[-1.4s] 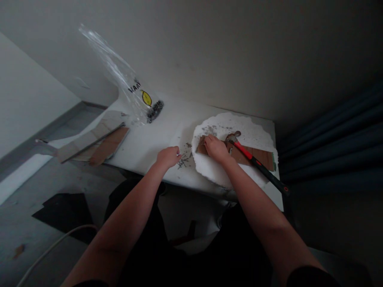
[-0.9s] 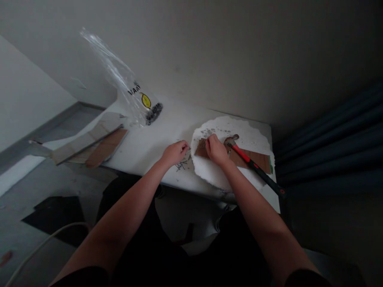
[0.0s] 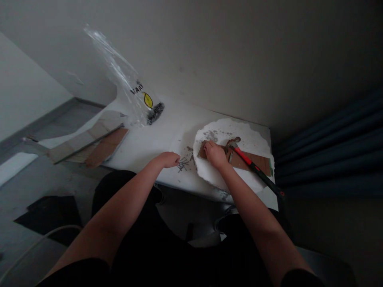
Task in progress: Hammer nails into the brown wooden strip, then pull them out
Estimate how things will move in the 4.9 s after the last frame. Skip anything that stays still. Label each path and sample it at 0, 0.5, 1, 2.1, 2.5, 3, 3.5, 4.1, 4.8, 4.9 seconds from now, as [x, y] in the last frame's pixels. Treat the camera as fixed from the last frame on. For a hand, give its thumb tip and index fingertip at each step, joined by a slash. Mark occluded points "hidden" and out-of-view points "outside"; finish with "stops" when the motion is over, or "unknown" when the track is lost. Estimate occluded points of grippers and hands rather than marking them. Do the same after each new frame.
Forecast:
left hand: [177, 165]/[177, 165] [180, 154]/[181, 155] [197, 151]/[198, 152] [186, 156]/[188, 154] [204, 155]/[205, 146] [204, 155]/[204, 150] [204, 155]/[204, 152] [202, 153]/[205, 143] [205, 155]/[205, 147] [205, 155]/[206, 147]

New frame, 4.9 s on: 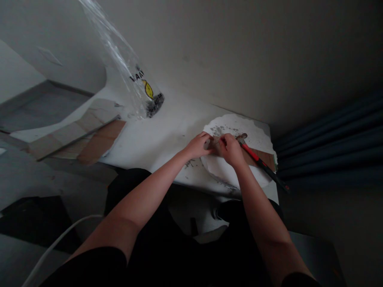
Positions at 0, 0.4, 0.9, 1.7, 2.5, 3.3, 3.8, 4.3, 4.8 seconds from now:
claw hammer with red and black handle: [254, 155] [254, 155] [254, 155] [254, 155] [254, 155] [252, 153] [265, 147] [255, 145] [254, 145]
small metal nail: hidden hidden hidden hidden [196, 143] [223, 142] [212, 142] stops
left hand: [213, 151]/[214, 142] [204, 142]/[206, 142] [184, 157]/[183, 156] [186, 158]/[184, 157] [193, 144]/[192, 143] [222, 144]/[221, 142] [212, 143]/[212, 142] stops
right hand: [220, 140]/[220, 143] [224, 143]/[225, 143] [249, 156]/[251, 152] [251, 157]/[252, 153] [243, 157]/[239, 154] [252, 155]/[252, 154] [260, 149]/[256, 151] [250, 148]/[248, 151] [250, 148]/[248, 152]

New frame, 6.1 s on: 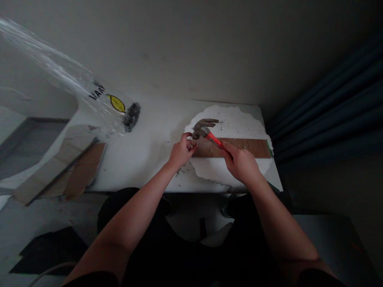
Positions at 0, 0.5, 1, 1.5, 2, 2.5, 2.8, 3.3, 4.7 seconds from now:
left hand: [195, 147]/[193, 136] [196, 148]/[193, 136] [195, 148]/[194, 136] [195, 148]/[194, 135] [196, 148]/[192, 134] [196, 147]/[192, 134] [196, 147]/[193, 135] [196, 148]/[194, 145] [179, 159]/[178, 159]

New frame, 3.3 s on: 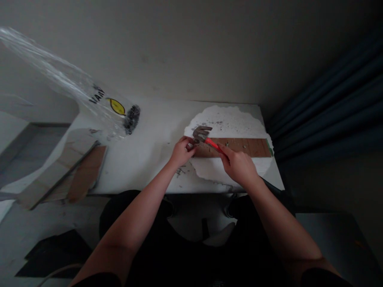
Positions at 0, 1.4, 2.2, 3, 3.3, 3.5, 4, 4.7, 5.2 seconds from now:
claw hammer with red and black handle: [218, 148] [220, 149] [227, 147] [228, 146] [228, 146] [228, 146] [227, 145] [222, 144] [222, 146]
left hand: [196, 149]/[194, 145] [180, 160]/[179, 160] [179, 166]/[180, 165] [198, 145]/[197, 144] [198, 146]/[197, 144] [198, 146]/[197, 144] [198, 147]/[198, 143] [198, 148]/[196, 138] [198, 148]/[196, 138]
right hand: [221, 155]/[218, 145] [221, 155]/[220, 146] [230, 153]/[229, 147] [230, 153]/[229, 148] [230, 153]/[228, 146] [230, 153]/[228, 147] [230, 152]/[229, 145] [224, 152]/[221, 142] [225, 153]/[222, 144]

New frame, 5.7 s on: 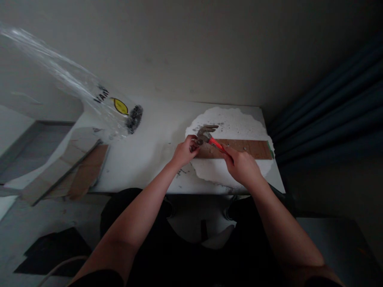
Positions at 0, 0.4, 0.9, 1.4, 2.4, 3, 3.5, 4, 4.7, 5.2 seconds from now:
claw hammer with red and black handle: [222, 148] [222, 147] [222, 148] [220, 150] [221, 148] [218, 152] [220, 151] [230, 147] stops
small metal nail: hidden hidden hidden hidden hidden hidden hidden hidden [182, 150] [201, 144]
left hand: [199, 150]/[198, 140] [199, 149]/[197, 139] [199, 147]/[198, 146] [199, 147]/[197, 142] [199, 149]/[196, 144] [186, 140]/[189, 136] [181, 147]/[182, 143] [178, 167]/[179, 164] [181, 153]/[181, 150] [201, 146]/[201, 144]
right hand: [225, 155]/[222, 145] [224, 155]/[221, 144] [225, 155]/[222, 145] [224, 156]/[221, 145] [223, 156]/[220, 146] [221, 158]/[219, 149] [221, 158]/[219, 150] [232, 154]/[230, 147] stops

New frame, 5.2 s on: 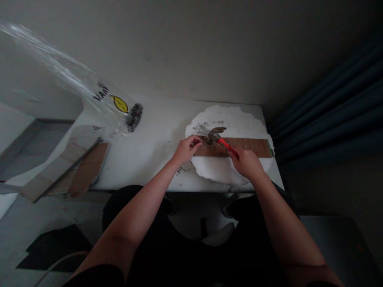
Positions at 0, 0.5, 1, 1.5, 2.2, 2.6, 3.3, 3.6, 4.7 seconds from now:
left hand: [201, 144]/[201, 143] [200, 145]/[201, 143] [200, 146]/[201, 142] [201, 146]/[198, 135] [201, 146]/[198, 136] [201, 146]/[198, 136] [201, 147]/[199, 137] [201, 147]/[199, 137] [202, 145]/[200, 145]

